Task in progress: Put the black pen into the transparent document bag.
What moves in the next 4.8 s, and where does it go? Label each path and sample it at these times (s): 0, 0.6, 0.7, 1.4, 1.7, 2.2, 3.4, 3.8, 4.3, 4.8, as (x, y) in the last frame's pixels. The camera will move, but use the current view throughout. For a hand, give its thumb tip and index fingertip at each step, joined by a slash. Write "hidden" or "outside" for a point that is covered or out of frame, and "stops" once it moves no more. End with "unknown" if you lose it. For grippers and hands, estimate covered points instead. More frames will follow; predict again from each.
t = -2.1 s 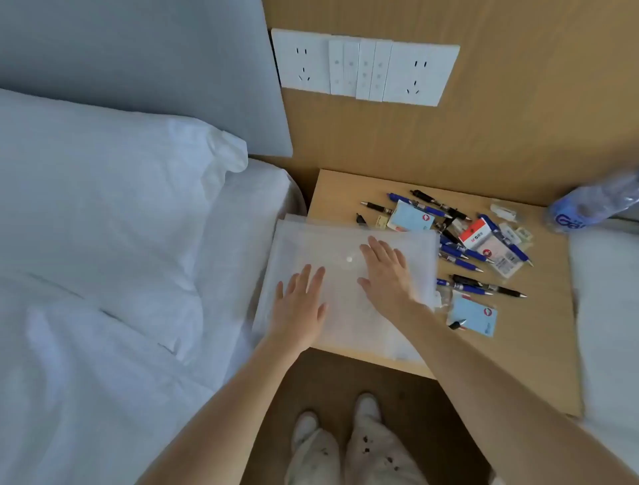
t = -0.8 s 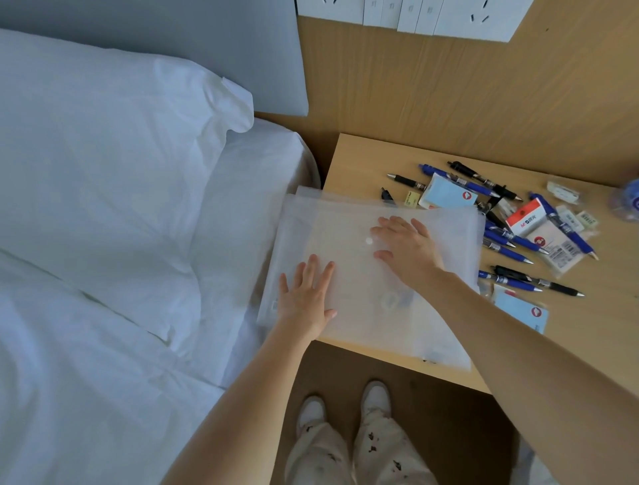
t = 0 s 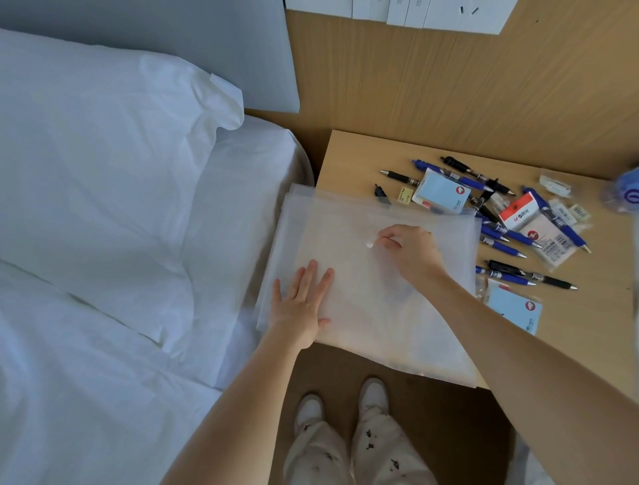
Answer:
transparent document bag: (369, 286) (368, 291) (357, 276) (395, 268) (399, 270) (410, 263) (449, 276) (414, 282) (393, 279) (377, 272)
black pen: (485, 328) (485, 328) (485, 328) (485, 328) (485, 328) (485, 328) hidden hidden (479, 326) (496, 313)
left hand: (325, 316)/(327, 267) (355, 277)/(344, 243) (382, 275)/(378, 235) (411, 314)/(442, 262) (412, 313)/(437, 267) (403, 323)/(414, 275) (396, 293)/(397, 259) (384, 267)/(393, 251) (377, 252)/(377, 232) (347, 290)/(353, 267)
right hand: (390, 233)/(380, 237) (434, 207)/(424, 209) (447, 208)/(435, 209) (490, 244)/(478, 238) (497, 255)/(483, 248) (503, 257)/(495, 252) (514, 314)/(516, 310) (501, 307)/(496, 298) (503, 327)/(510, 325) (507, 311)/(521, 305)

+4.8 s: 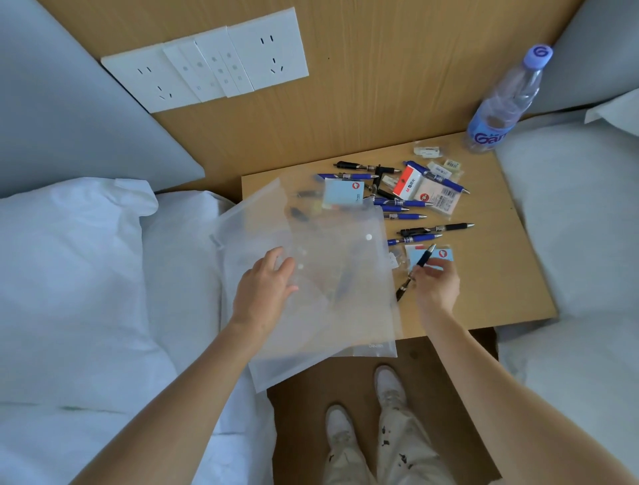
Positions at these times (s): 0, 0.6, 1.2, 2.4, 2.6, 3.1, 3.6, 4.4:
transparent document bag: (292, 283) (311, 280) (318, 268) (322, 239) (321, 238) (310, 245) (278, 252) (268, 244)
black pen: (415, 272) (357, 271) (320, 245) hidden hidden (316, 222) (274, 225) (262, 221)
black pen: (435, 230) (435, 230) hidden (452, 220) (441, 199) (353, 241) (277, 222) (265, 213)
left hand: (287, 305)/(283, 285) (315, 303)/(310, 280) (324, 272)/(319, 255) (331, 256)/(330, 236) (327, 252)/(327, 238) (308, 252)/(313, 230) (267, 249)/(264, 237) (260, 251)/(256, 227)
right hand: (419, 267)/(429, 258) (358, 262)/(360, 254) (435, 231)/(429, 222) (461, 215)/(476, 210) (442, 189)/(453, 185) (358, 242)/(353, 229) (378, 212)/(367, 204) (372, 193)/(374, 197)

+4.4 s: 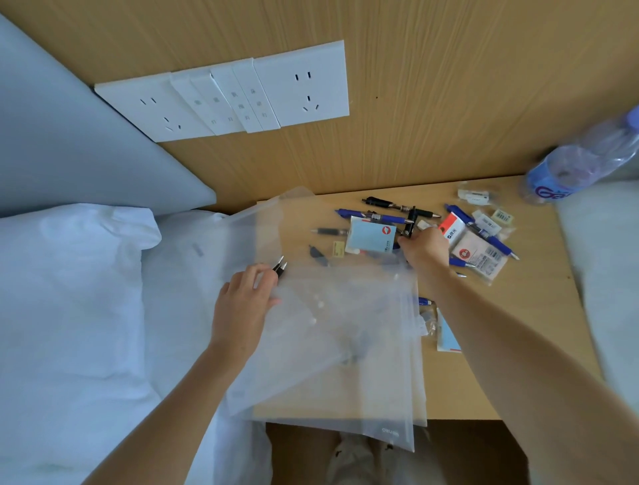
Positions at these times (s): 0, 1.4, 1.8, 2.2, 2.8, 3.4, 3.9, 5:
transparent document bag: (282, 300) (306, 321) (304, 321) (299, 303) (299, 293) (308, 299) (306, 301) (305, 316)
black pen: (277, 267) (312, 282) (306, 286) (299, 266) hidden hidden hidden hidden
black pen: (281, 270) (318, 289) (311, 293) (305, 270) hidden hidden hidden hidden
black pen: (409, 226) (339, 307) (316, 291) (309, 271) hidden hidden hidden hidden
black pen: (408, 234) (408, 234) (408, 234) (408, 234) (405, 231) (413, 238) (414, 240) (331, 309)
left hand: (272, 302)/(269, 283) (306, 323)/(301, 306) (302, 322)/(300, 303) (301, 300)/(297, 280) (301, 299)/(300, 279) (311, 304)/(310, 287) (312, 303)/(309, 286) (308, 314)/(301, 301)
right hand: (404, 238)/(406, 244) (344, 311)/(344, 300) (396, 279)/(388, 274) (436, 246)/(421, 238) (417, 239)/(421, 233) (432, 251)/(435, 237) (428, 262)/(432, 250) (345, 303)/(340, 300)

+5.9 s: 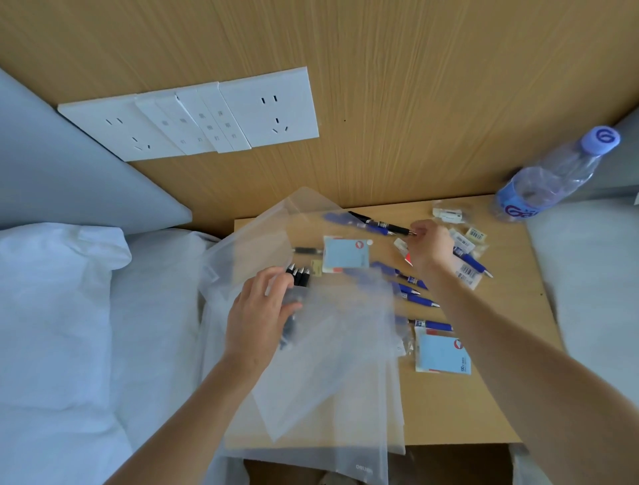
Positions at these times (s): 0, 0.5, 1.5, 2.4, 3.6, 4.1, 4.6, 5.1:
transparent document bag: (290, 312) (293, 302) (287, 339) (250, 368) (206, 361) (206, 356) (211, 366) (217, 378)
black pen: (305, 280) (303, 270) (296, 312) (262, 336) hidden hidden hidden hidden
black pen: (382, 225) (377, 225) (386, 255) (294, 348) (235, 339) (236, 337) (241, 343) (247, 356)
black pen: (308, 251) (308, 251) (308, 251) (308, 251) (307, 249) (307, 240) (303, 224) (267, 356)
left hand: (297, 304)/(289, 284) (297, 295)/(289, 276) (285, 343)/(273, 327) (257, 364)/(243, 351) (217, 348)/(197, 331) (222, 348)/(200, 327) (225, 356)/(208, 340) (227, 376)/(213, 358)
right hand: (419, 237)/(415, 224) (403, 235)/(402, 227) (395, 232)/(395, 228) (304, 333)/(305, 332) (306, 250)/(303, 243) (307, 241)/(303, 234) (311, 203)/(311, 198) (278, 337)/(280, 332)

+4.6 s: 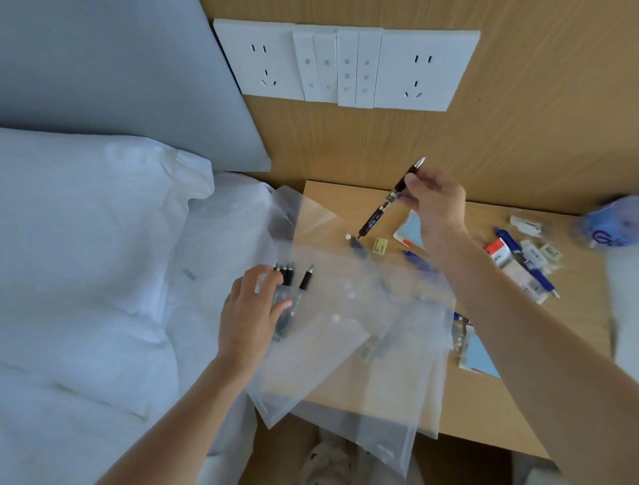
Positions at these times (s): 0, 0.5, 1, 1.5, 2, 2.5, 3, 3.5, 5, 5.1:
transparent document bag: (273, 310) (277, 322) (268, 326) (251, 328) (252, 323) (255, 324) (265, 320) stops
black pen: (299, 297) (302, 313) (296, 318) (281, 314) (280, 310) (285, 308) (296, 307) stops
black pen: (391, 198) (318, 317) (301, 321) (285, 315) (284, 311) (288, 309) (301, 310) stops
black pen: (367, 260) (367, 260) (367, 260) (354, 248) (354, 242) (380, 203) (359, 256) (356, 257) (336, 294) (333, 302)
left hand: (284, 305)/(276, 285) (285, 323)/(279, 303) (280, 327)/(272, 303) (267, 321)/(255, 299) (270, 320)/(259, 294) (275, 318)/(265, 295) (287, 313)/(278, 293) stops
right hand: (407, 178)/(408, 174) (332, 301)/(337, 296) (362, 275)/(355, 266) (363, 241)/(362, 242) (360, 242)/(366, 237) (395, 180)/(402, 170) (387, 255)/(389, 247) (366, 267)/(364, 247) (342, 282)/(351, 270) (344, 292)/(354, 270)

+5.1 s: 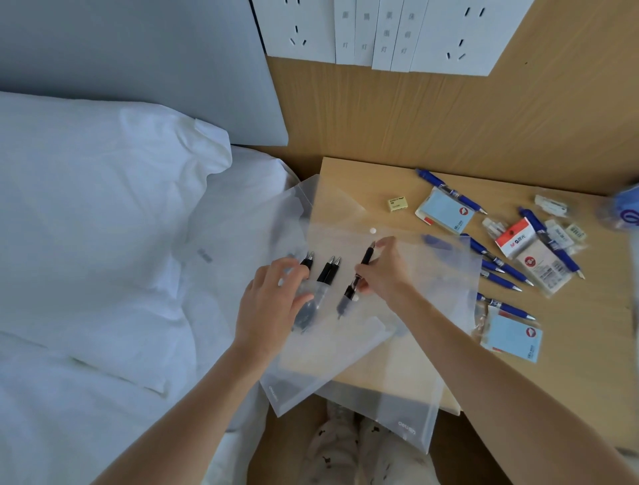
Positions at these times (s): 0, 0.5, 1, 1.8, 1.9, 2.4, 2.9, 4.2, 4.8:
transparent document bag: (290, 298) (289, 301) (291, 319) (311, 413) (315, 418) (311, 418) (294, 390) (274, 382) (271, 379)
stack of transparent document bags: (379, 332) (379, 332) (379, 332) (379, 332) (379, 332) (379, 332) (365, 323) (310, 323) (310, 323)
black pen: (318, 287) (320, 289) (324, 303) hidden hidden hidden hidden hidden hidden
black pen: (323, 289) (326, 291) (329, 305) hidden hidden hidden hidden hidden hidden
black pen: (356, 280) (336, 286) (336, 302) hidden hidden hidden hidden hidden hidden
black pen: hidden hidden hidden hidden hidden hidden (415, 325) (429, 304) (428, 309)
left hand: (308, 294)/(303, 274) (303, 301)/(298, 282) (299, 316)/(292, 297) (304, 407)/(307, 399) (305, 411)/(308, 407) (312, 404)/(311, 399) (284, 389)/(279, 380) (275, 387)/(269, 375) (280, 383)/(274, 369)
right hand: (364, 270)/(375, 249) (384, 263)/(389, 238) (369, 280)/(360, 280) (406, 378)/(400, 361) (417, 381)/(410, 361) (398, 380)/(395, 367) (437, 355)/(454, 334) (417, 331)/(410, 339) (424, 326)/(419, 331)

